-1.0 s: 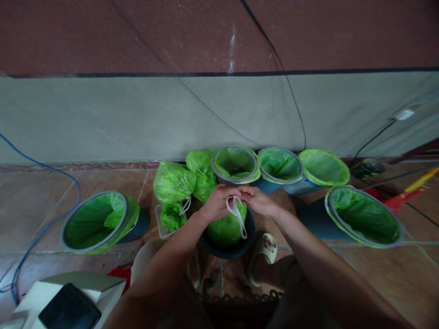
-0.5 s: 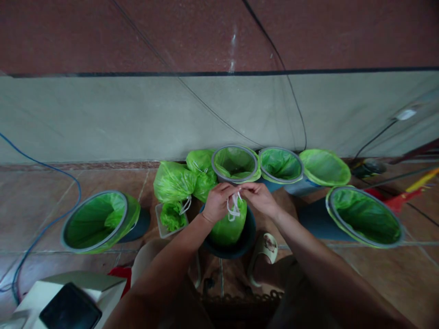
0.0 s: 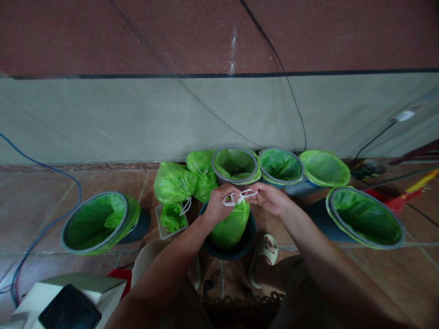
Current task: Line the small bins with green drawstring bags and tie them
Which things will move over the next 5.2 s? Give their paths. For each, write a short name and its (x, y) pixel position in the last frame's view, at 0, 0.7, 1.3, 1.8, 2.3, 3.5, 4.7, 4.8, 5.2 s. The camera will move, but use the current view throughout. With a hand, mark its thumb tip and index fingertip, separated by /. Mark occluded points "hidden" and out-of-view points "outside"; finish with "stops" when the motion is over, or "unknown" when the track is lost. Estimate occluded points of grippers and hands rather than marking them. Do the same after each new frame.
left hand: (238, 195)/(240, 198) (228, 193)/(230, 194) (236, 200)/(235, 205) (234, 188)/(230, 198) (233, 201)/(235, 199) (230, 198)/(235, 188) (231, 199)/(229, 204) (229, 199)/(227, 204) (219, 201)/(221, 201)
right hand: (250, 189)/(250, 190) (245, 188)/(242, 189) (237, 191)/(240, 196) (238, 191)/(238, 195) (235, 197)/(231, 198) (233, 199)/(233, 201) (233, 202)/(233, 193) (233, 205)/(233, 197) (244, 198)/(238, 196)

